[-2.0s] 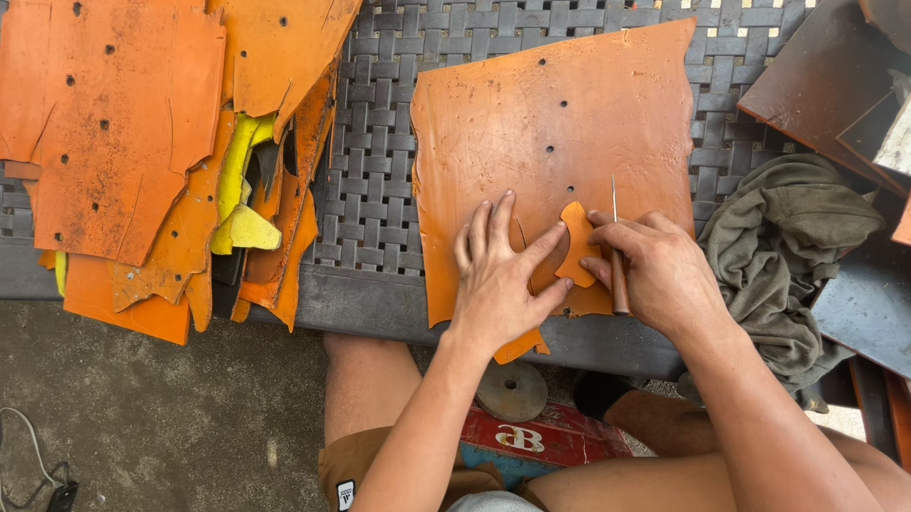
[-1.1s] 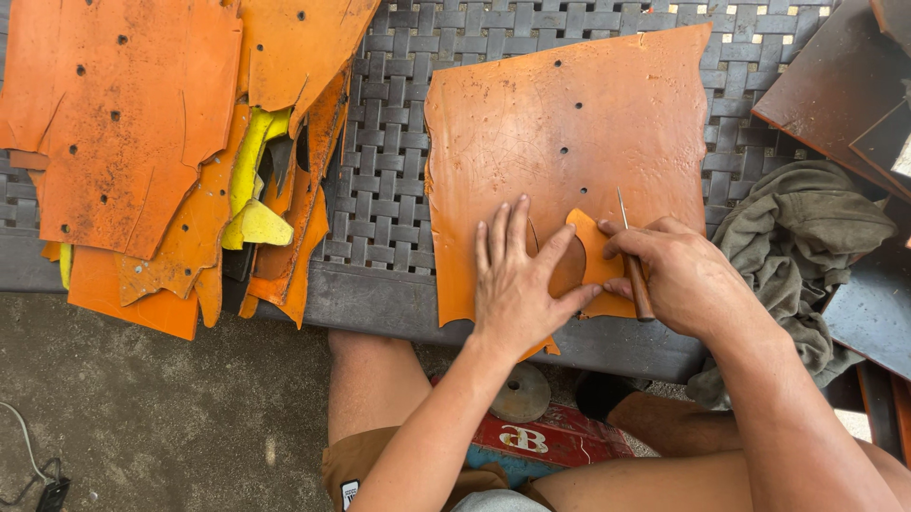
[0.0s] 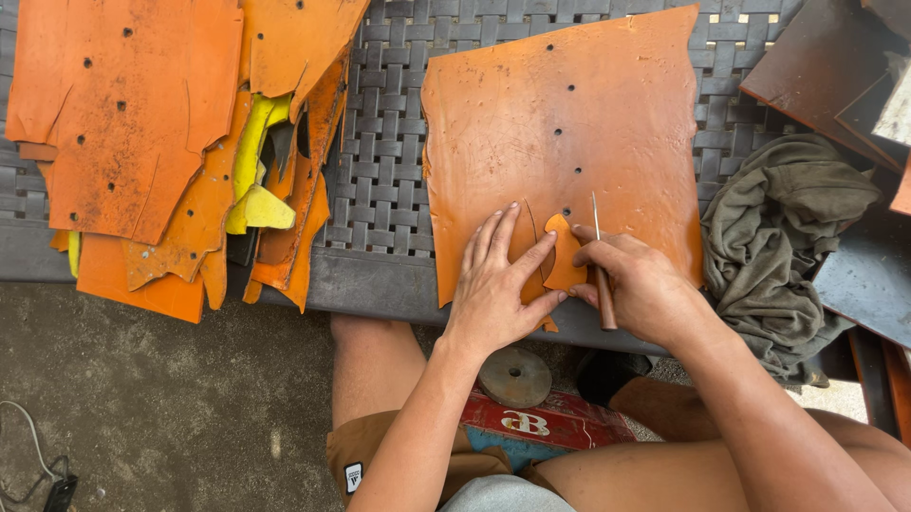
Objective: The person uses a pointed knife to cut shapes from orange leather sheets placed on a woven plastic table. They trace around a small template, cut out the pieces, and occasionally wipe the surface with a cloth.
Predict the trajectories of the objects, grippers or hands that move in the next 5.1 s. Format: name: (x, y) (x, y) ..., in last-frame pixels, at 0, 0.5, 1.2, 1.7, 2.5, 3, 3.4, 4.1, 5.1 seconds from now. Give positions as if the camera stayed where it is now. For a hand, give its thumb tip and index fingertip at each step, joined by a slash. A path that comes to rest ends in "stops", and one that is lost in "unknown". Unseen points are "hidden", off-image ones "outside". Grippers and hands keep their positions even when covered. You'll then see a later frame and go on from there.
small curved orange template: (565, 255) (555, 259) (560, 250) (561, 249) (564, 253) (569, 254) (577, 249) (575, 241) (562, 215)
pointed tool with wooden handle: (602, 276) (604, 281) (624, 277) (625, 263) (623, 268) (672, 259) (655, 248) (650, 254) (683, 277)
left hand: (561, 298)/(553, 235) (570, 300)/(532, 271) (575, 280)/(550, 231) (562, 279)/(549, 243) (567, 284)/(552, 248) (559, 285)/(553, 260) (570, 289)/(561, 278) (569, 284)/(561, 292) (575, 261)/(571, 264)
right hand: (579, 295)/(583, 263) (586, 290)/(582, 269) (597, 282)/(605, 264) (599, 274)/(610, 252) (598, 274)/(611, 262) (626, 238)/(636, 238) (617, 226)/(597, 229) (608, 229)/(593, 239) (631, 260)/(615, 280)

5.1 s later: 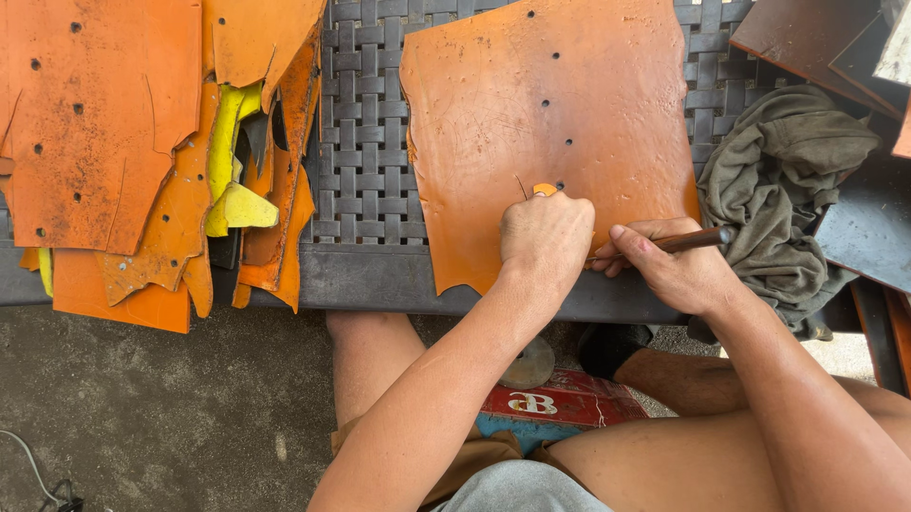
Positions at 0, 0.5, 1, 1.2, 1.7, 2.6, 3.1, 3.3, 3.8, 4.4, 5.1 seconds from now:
small curved orange template: (545, 191) (540, 189) (534, 188) (536, 188) (554, 246) (550, 231) (548, 223) (544, 219) (537, 204) (532, 257) (466, 245)
pointed tool with wooden handle: (675, 243) (677, 286) (607, 329) (634, 325) (563, 203) (505, 118) (598, 115) (595, 112) (635, 141) (749, 254) (620, 241)
large orange sheet with a row of holes: (549, 135) (549, 135) (549, 135) (549, 135) (549, 135) (549, 135) (549, 135) (549, 135) (549, 135) (549, 135) (515, 147)
left hand: (562, 237)/(559, 240) (567, 225)/(566, 237) (578, 232)/(579, 233) (584, 220)/(585, 225) (608, 232)/(606, 230) (571, 243)/(559, 222) (626, 246)/(581, 227) (592, 247)/(583, 226) (590, 239)/(585, 241) (527, 285)/(518, 260) (509, 272)/(445, 247)
right hand: (620, 230)/(605, 253) (619, 258)/(614, 264) (571, 307)/(574, 294) (600, 295)/(608, 289) (502, 229)/(539, 234) (483, 152)/(508, 157) (547, 129)/(564, 154) (546, 129)/(561, 155) (585, 139)/(594, 169) (678, 239)/(667, 212) (578, 257)/(631, 222)

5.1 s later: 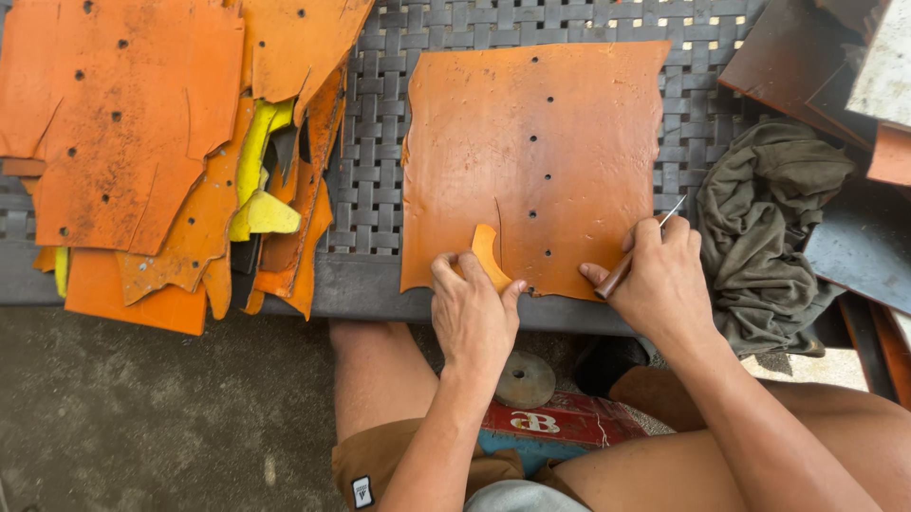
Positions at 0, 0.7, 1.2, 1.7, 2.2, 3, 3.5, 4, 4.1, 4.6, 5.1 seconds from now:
small curved orange template: (488, 256) (529, 252) (552, 249) (550, 247) (550, 249) (549, 249) (555, 249) stops
pointed tool with wooden handle: (631, 259) (606, 296) (585, 286) (587, 283) (589, 280) (588, 279) (589, 282) (592, 281) (593, 281) (625, 189) (608, 205)
left hand: (528, 283)/(469, 256) (514, 269)/(508, 230) (547, 270)/(528, 222) (544, 276)/(530, 230) (542, 275)/(529, 231) (535, 275)/(526, 231) (540, 277)/(541, 240) stops
right hand: (591, 272)/(641, 242) (573, 299)/(603, 265) (564, 288)/(578, 273) (558, 290)/(575, 267) (562, 291)/(572, 262) (563, 290)/(576, 266) (562, 291)/(586, 275) (565, 290)/(568, 247) (568, 292)/(570, 249) (584, 182)/(568, 200) (561, 193)/(548, 209)

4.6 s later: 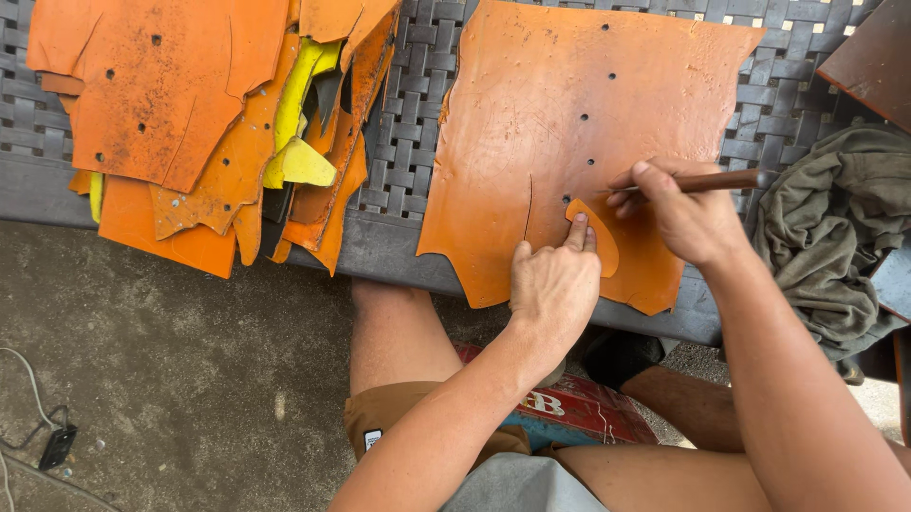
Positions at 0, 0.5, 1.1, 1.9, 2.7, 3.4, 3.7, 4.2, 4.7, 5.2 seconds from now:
small curved orange template: (599, 236) (598, 236) (597, 239) (571, 201) (583, 262) (584, 261) (586, 258) (588, 249) (578, 241) (523, 252)
pointed tool with wooden handle: (688, 183) (665, 198) (658, 344) (654, 335) (576, 199) (563, 208) (573, 188) (571, 145) (622, 122) (688, 305)
left hand: (572, 264)/(583, 230) (571, 265)/(581, 230) (576, 268)/(580, 240) (613, 252)/(610, 254) (633, 290)/(624, 287) (622, 284)/(617, 282) (616, 280)/(614, 280) (616, 275)/(611, 268) (592, 252)/(582, 226) (540, 297)/(519, 255)
right hand: (643, 170)/(620, 187) (615, 179)/(596, 195) (625, 298)/(612, 301) (605, 291)/(615, 303) (533, 232)/(564, 244) (542, 230)/(563, 225) (532, 202)/(559, 197) (535, 174)/(578, 189) (567, 147)/(586, 167) (653, 276)/(673, 268)

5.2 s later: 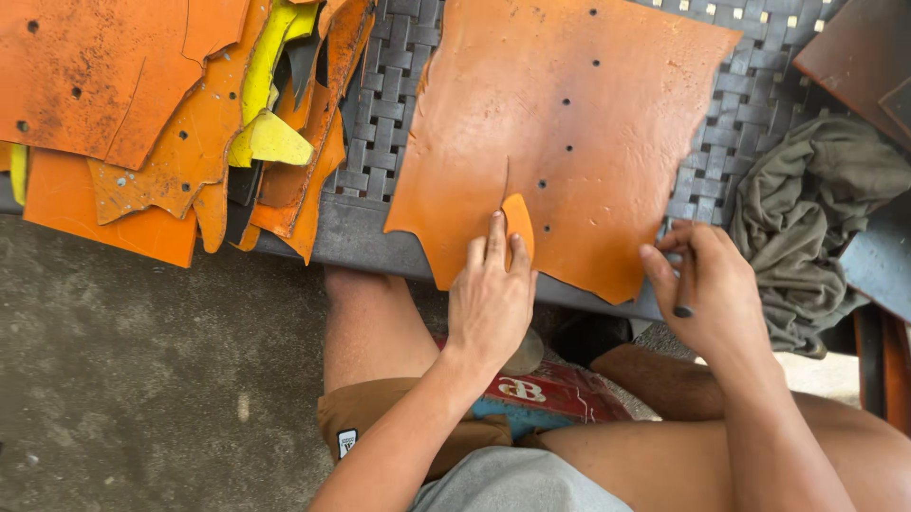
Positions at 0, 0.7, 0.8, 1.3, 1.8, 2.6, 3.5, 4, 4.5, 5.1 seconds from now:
small curved orange template: (520, 228) (504, 232) (504, 231) (499, 231) (585, 210) (603, 211) (601, 214) (599, 203) stops
pointed tool with wooden handle: (685, 276) (670, 264) (668, 265) (673, 258) (668, 262) (640, 259) (638, 257) stops
large orange sheet with a row of holes: (561, 142) (558, 127) (560, 127) (554, 122) (555, 130) stops
left hand: (538, 273)/(515, 231) (514, 264)/(482, 204) (515, 263)/(481, 205) (472, 220)/(488, 217) (576, 221)/(561, 175) (601, 244)/(586, 207) (577, 236)/(582, 205) (594, 249)/(589, 215) (597, 251)/(593, 220) (598, 251)/(595, 220)
right hand: (651, 249)/(669, 240) (640, 252)/(660, 238) (639, 250)/(659, 236) (643, 242)/(665, 231) (633, 250)/(658, 230) (602, 270)/(626, 234) (598, 272)/(618, 235) stops

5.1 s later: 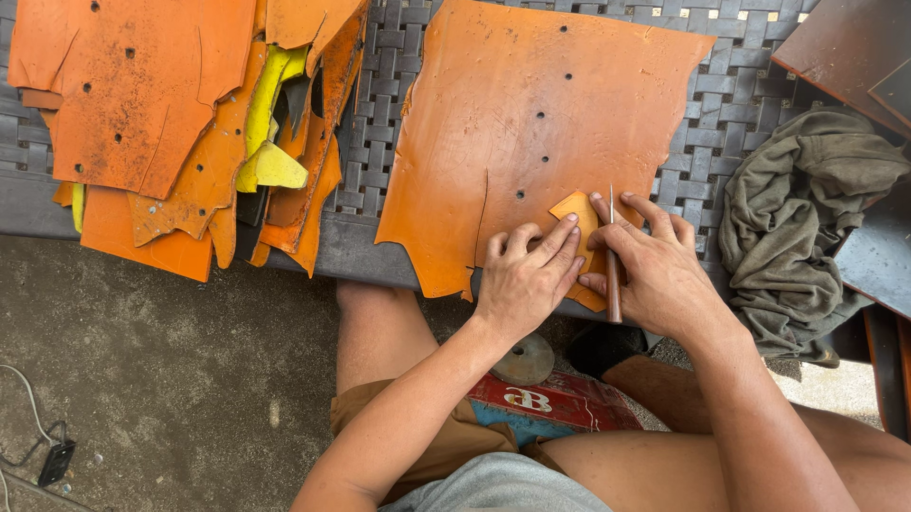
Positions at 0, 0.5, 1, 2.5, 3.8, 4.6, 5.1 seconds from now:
small curved orange template: (581, 220) (579, 230) (579, 229) (580, 217) (562, 218) (570, 240) (575, 255)
pointed tool with wooden handle: (612, 266) (612, 265) (613, 266) (679, 211) (581, 362) (654, 200) (569, 194)
left hand: (580, 265)/(576, 235) (543, 245)/(571, 230) (569, 257)/(571, 227) (564, 264)/(557, 266) (606, 259)/(608, 254) (625, 281)/(609, 270) (629, 282)/(612, 261)
right hand: (580, 285)/(594, 246) (581, 282)/(597, 247) (584, 283)/(596, 246) (632, 181)/(617, 208) (556, 325)/(564, 310) (571, 189)/(593, 202) (525, 223)/(553, 242)

